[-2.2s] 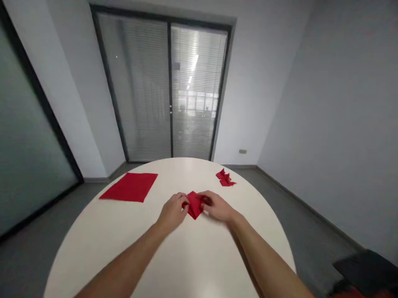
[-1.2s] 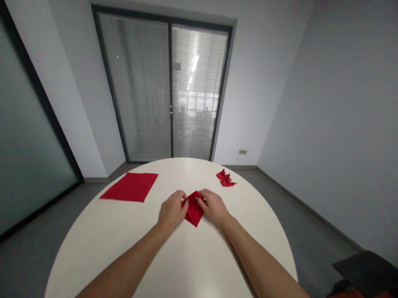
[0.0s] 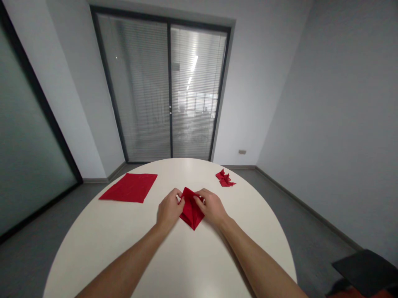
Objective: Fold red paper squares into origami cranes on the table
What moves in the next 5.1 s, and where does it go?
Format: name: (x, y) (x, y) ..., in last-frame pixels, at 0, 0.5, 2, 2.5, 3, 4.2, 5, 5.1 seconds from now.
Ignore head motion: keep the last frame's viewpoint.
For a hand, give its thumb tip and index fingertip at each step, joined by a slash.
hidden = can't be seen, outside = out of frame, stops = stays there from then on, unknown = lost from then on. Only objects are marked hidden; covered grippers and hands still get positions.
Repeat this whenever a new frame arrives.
partly folded red paper: (192, 209) (191, 208) (193, 208) (195, 204) (198, 203) stops
left hand: (181, 199)/(181, 199) (183, 195)/(180, 197) (187, 205)/(187, 191) (192, 211)/(188, 188) (190, 208)/(191, 210) stops
right hand: (196, 197)/(192, 197) (195, 197)/(191, 193) (203, 222)/(199, 188) (203, 211)/(199, 189) (199, 207)/(200, 185) (204, 200)/(203, 183) (204, 192)/(204, 182) (204, 192)/(203, 182)

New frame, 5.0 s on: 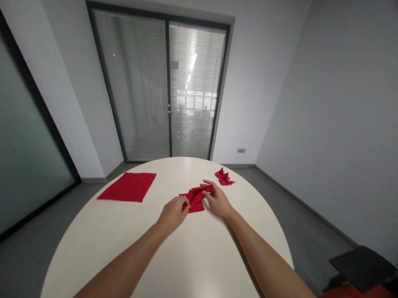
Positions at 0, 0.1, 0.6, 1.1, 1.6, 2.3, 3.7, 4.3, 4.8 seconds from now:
left hand: (187, 206)/(189, 206) (187, 206)/(189, 206) (188, 206)/(191, 204) (186, 204)/(186, 190) (182, 204)/(184, 201) (180, 201)/(181, 201) (190, 210)/(198, 207) stops
right hand: (203, 191)/(202, 181) (203, 190)/(202, 181) (201, 189)/(195, 186) (203, 188)/(200, 186) (198, 197)/(196, 185) (197, 200)/(194, 195) (202, 194)/(197, 190) (200, 195)/(196, 195) (202, 194)/(200, 196)

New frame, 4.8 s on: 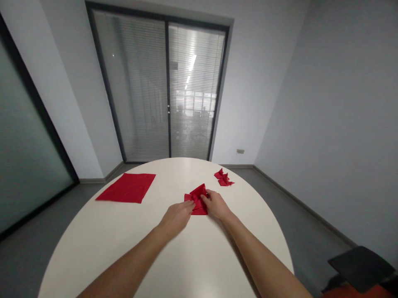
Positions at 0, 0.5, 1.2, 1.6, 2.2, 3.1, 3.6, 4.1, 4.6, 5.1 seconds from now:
left hand: (189, 211)/(197, 205) (191, 213)/(196, 209) (190, 214)/(195, 213) (186, 212)/(194, 210) (178, 207)/(187, 206) (183, 207)/(192, 202) (182, 208)/(191, 204) (183, 209)/(192, 204) (183, 207)/(189, 206) (189, 211)/(193, 200)
right hand: (202, 195)/(200, 197) (200, 197)/(200, 198) (207, 190)/(208, 183) (210, 192)/(207, 185) (206, 196)/(206, 198) (209, 202)/(202, 201) (210, 200)/(204, 199) (211, 198)/(204, 199) (208, 202)/(201, 201) (194, 208)/(191, 195)

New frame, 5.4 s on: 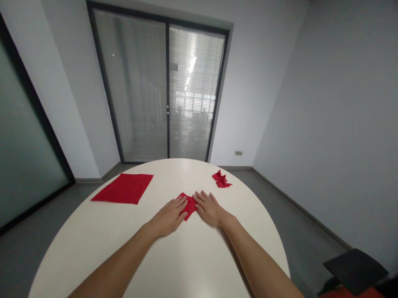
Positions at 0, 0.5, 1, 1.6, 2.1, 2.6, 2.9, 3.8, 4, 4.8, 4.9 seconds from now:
right hand: (195, 205)/(193, 196) (207, 200)/(207, 201) (207, 194)/(205, 194) (207, 195)/(207, 197) (206, 192)/(206, 196) (203, 197)/(205, 194) (205, 198)/(207, 199) (209, 200)/(207, 202) (207, 201)/(203, 198) (186, 215)/(187, 197) (186, 215)/(187, 197)

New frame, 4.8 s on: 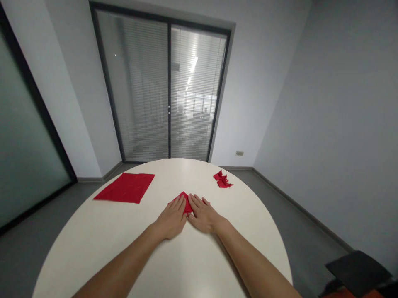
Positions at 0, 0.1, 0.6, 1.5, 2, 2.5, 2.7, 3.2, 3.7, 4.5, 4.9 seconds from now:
partly folded red paper: (187, 204) (186, 204) (187, 204) (186, 205) (186, 205) (186, 204) (187, 201) (189, 200) (191, 200) (195, 209) (191, 202)
left hand: (186, 214)/(187, 200) (185, 213)/(185, 200) (185, 213)/(186, 199) (184, 219)/(192, 201) (183, 213)/(190, 203) (176, 210)/(189, 207) (179, 214)/(189, 205) (179, 203)/(187, 201) (183, 193)/(183, 193) (189, 212)/(195, 206) (185, 212)/(190, 205)
right hand: (188, 214)/(188, 197) (188, 214)/(189, 197) (187, 214)/(190, 197) (192, 211)/(185, 200) (193, 206)/(189, 208) (185, 219)/(186, 217) (190, 212)/(189, 214) (189, 210)/(188, 198) (199, 196)/(200, 198) (199, 199)/(200, 194) (194, 213)/(190, 202)

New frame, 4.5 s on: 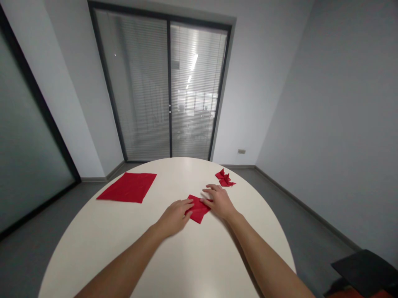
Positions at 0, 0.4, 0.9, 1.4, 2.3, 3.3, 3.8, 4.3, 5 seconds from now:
partly folded red paper: (197, 209) (193, 201) (193, 200) (192, 200) (192, 200) (192, 204) stops
left hand: (191, 211)/(197, 205) (188, 212)/(193, 205) (186, 207)/(189, 208) (184, 206)/(187, 205) (185, 210)/(193, 207) (186, 213)/(190, 211) (187, 206)/(187, 209) (185, 204)/(188, 202) (185, 206)/(190, 206)
right hand: (202, 199)/(202, 193) (196, 212)/(193, 202) (200, 206)/(199, 208) (200, 201)/(197, 196) (195, 208)/(192, 202) (207, 210)/(191, 205) (196, 210)/(197, 211) (196, 208)/(191, 205) (198, 207)/(191, 209)

